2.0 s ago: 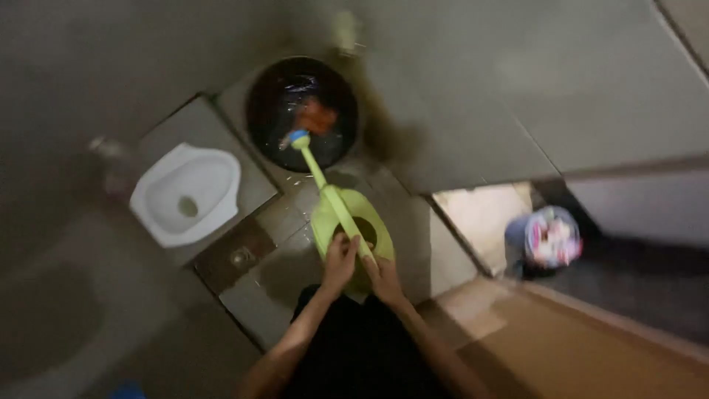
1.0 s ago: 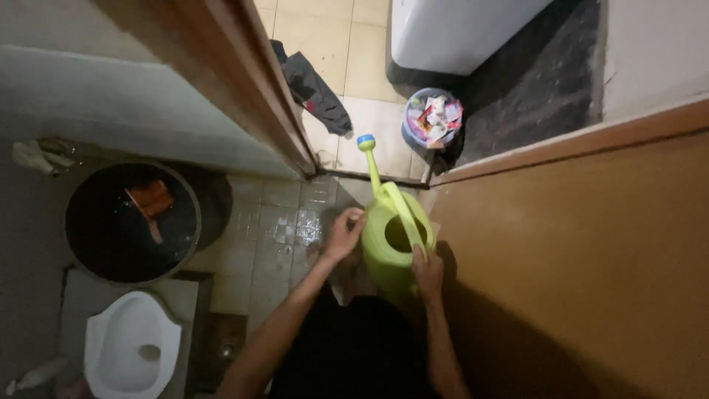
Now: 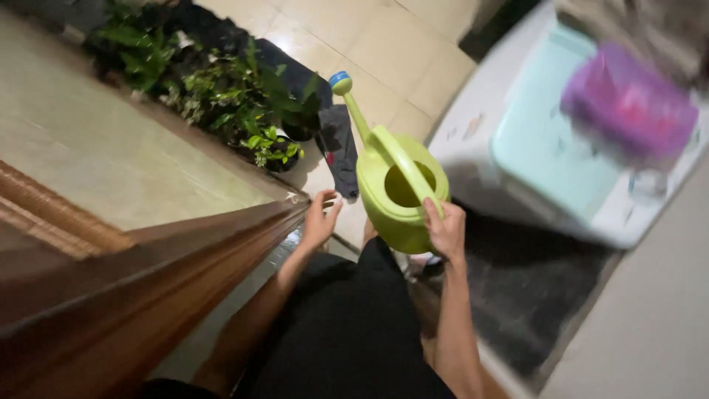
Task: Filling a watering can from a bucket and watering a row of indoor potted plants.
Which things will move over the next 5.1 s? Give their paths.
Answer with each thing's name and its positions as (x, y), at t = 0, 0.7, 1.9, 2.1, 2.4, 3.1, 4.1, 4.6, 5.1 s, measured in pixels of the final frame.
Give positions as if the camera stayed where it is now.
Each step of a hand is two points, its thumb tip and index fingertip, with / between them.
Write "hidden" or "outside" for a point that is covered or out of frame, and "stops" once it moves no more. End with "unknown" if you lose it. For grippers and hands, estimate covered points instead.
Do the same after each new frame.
lime green watering can: (402, 191) (353, 75) (293, 40) (295, 38) (297, 35) (289, 26) (312, 2) outside outside
left hand: (341, 201)/(334, 190) (301, 144)/(294, 144) (299, 135)/(297, 143) (302, 138)/(301, 146) (301, 136)/(299, 143) (298, 132)/(296, 141) (285, 121)/(284, 130) (286, 117)/(285, 124) (279, 102)/(279, 110)
right hand: (426, 200)/(430, 224) (373, 58)/(391, 73) (284, 26)/(306, 13) (285, 23)/(307, 10) (286, 19)/(307, 8) (276, 12)/outside outside outside outside

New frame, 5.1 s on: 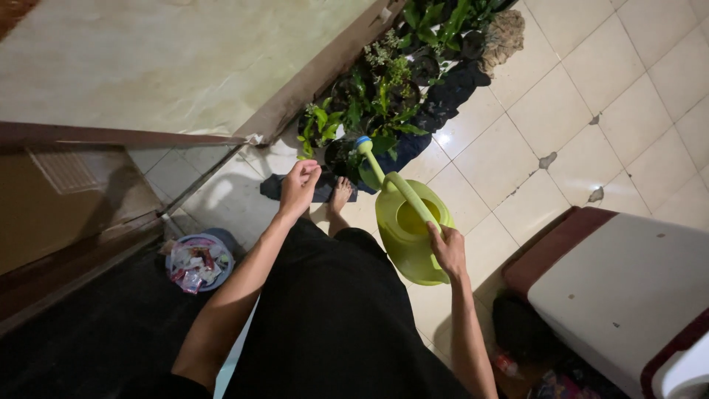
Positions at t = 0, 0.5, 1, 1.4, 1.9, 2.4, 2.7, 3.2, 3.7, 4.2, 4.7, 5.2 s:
lime green watering can: (415, 229) (434, 213) (446, 197) (466, 197) (480, 186) (463, 167) (451, 161) (450, 160) (444, 148) (439, 153) (451, 149) (440, 142)
left hand: (318, 168)/(315, 163) (328, 160)/(325, 154) (340, 143)/(337, 136) (368, 149)/(361, 143) (374, 162)/(366, 157) (362, 157)/(355, 152) (351, 157)/(345, 152) (343, 151)/(337, 147) (333, 147)/(333, 142) stops
right hand: (428, 225)/(431, 247) (455, 201)/(454, 224) (471, 184)/(471, 208) (483, 183)/(484, 205) (492, 172)/(493, 192) (480, 149)/(481, 171) (466, 144)/(470, 165) (464, 139)/(467, 161) (459, 130)/(462, 152) (453, 131)/(457, 152) (462, 125)/(466, 147) (454, 120)/(458, 142)

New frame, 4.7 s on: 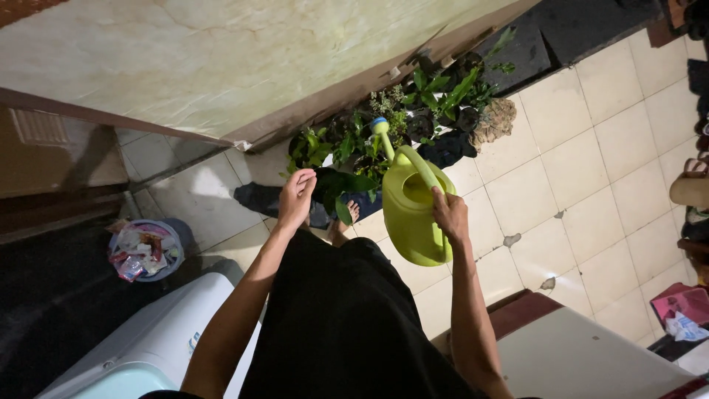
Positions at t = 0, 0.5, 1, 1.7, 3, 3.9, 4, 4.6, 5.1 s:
lime green watering can: (420, 207) (411, 198) (413, 212) (433, 226) (468, 217) (461, 183) (461, 178) (459, 166) (463, 167)
left hand: (314, 176)/(313, 170) (313, 175)/(312, 168) (318, 175)/(317, 168) (341, 170)/(341, 164) (383, 167)/(380, 163) (370, 164)/(367, 164) (369, 164)/(365, 164) (368, 161)/(365, 160) (366, 159)/(362, 157)
right hand: (435, 189)/(433, 210) (428, 183)/(427, 203) (432, 198)/(430, 218) (465, 213)/(456, 233) (494, 202)/(487, 222) (485, 162)/(477, 175) (484, 156)/(475, 168) (479, 142)/(471, 155) (484, 141)/(476, 154)

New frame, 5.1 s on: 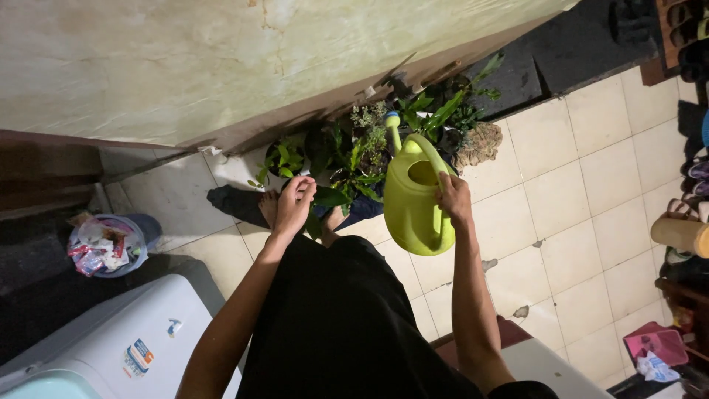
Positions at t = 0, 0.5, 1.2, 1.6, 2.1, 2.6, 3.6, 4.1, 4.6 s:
lime green watering can: (421, 196) (422, 194) (423, 201) (423, 194) (419, 205) (432, 220) (448, 219) (461, 215) (484, 196)
left hand: (314, 182)/(313, 179) (313, 182)/(312, 180) (312, 183)/(311, 181) (311, 186)/(310, 183) (314, 191)/(312, 188) (321, 195)/(319, 192) (326, 207)/(326, 203) (337, 203)/(335, 198) (392, 202)/(385, 197)
right hand: (443, 172)/(435, 184) (442, 172)/(435, 185) (446, 176)/(438, 189) (448, 174)/(440, 186) (452, 186)/(442, 198) (466, 205)/(455, 214) (493, 208)/(479, 218) (511, 215)/(497, 221) (515, 188)/(506, 199)

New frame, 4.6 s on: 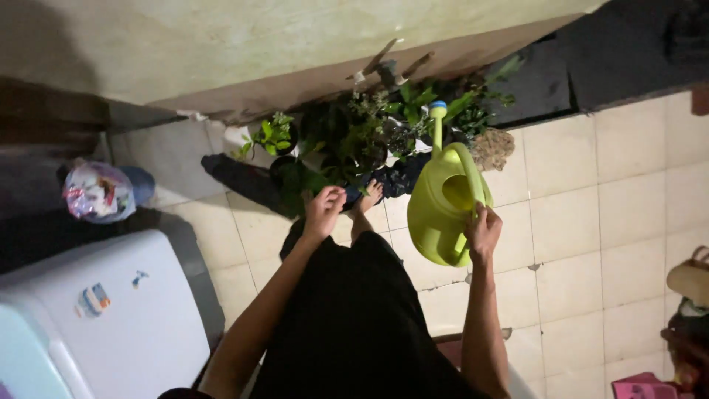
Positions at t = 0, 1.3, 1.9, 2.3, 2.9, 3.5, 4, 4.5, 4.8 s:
lime green watering can: (446, 205) (448, 200) (457, 178) (460, 169) (461, 170) (463, 160) (463, 163) (468, 162) (467, 158)
left hand: (344, 195)/(341, 189) (324, 169)/(323, 165) (331, 174)/(330, 170) (329, 173)/(328, 169) (332, 171)/(332, 167) stops
right hand: (480, 203)/(469, 213) (479, 187)/(470, 201) (496, 156)/(483, 168) (501, 143)/(490, 157) (503, 144)/(492, 159) (506, 135)/(494, 150) stops

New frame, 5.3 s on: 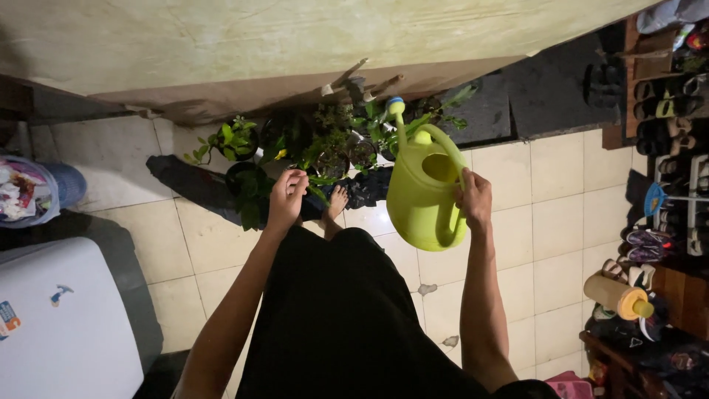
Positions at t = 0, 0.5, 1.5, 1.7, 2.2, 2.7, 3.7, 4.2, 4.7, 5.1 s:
lime green watering can: (428, 190) (440, 203) (447, 209) (447, 211) (451, 210) (450, 208) (456, 194) (461, 171) (464, 164) (467, 163)
left hand: (307, 176)/(304, 172) (317, 177)/(314, 174) (330, 174)/(328, 170) (332, 174)/(329, 172) (334, 176)/(330, 173) (335, 175)/(332, 171) (335, 171)/(331, 168) (333, 169)/(329, 166) (330, 164)/(328, 162) (331, 161)/(328, 159)
right hand: (466, 169)/(455, 181) (483, 189)/(470, 200) (490, 199)/(477, 209) (489, 200)/(476, 210) (494, 198)/(481, 207) (493, 196)/(480, 206) (498, 174)/(486, 184) (505, 148)/(492, 159) (505, 138)/(493, 150) (511, 136)/(499, 147)

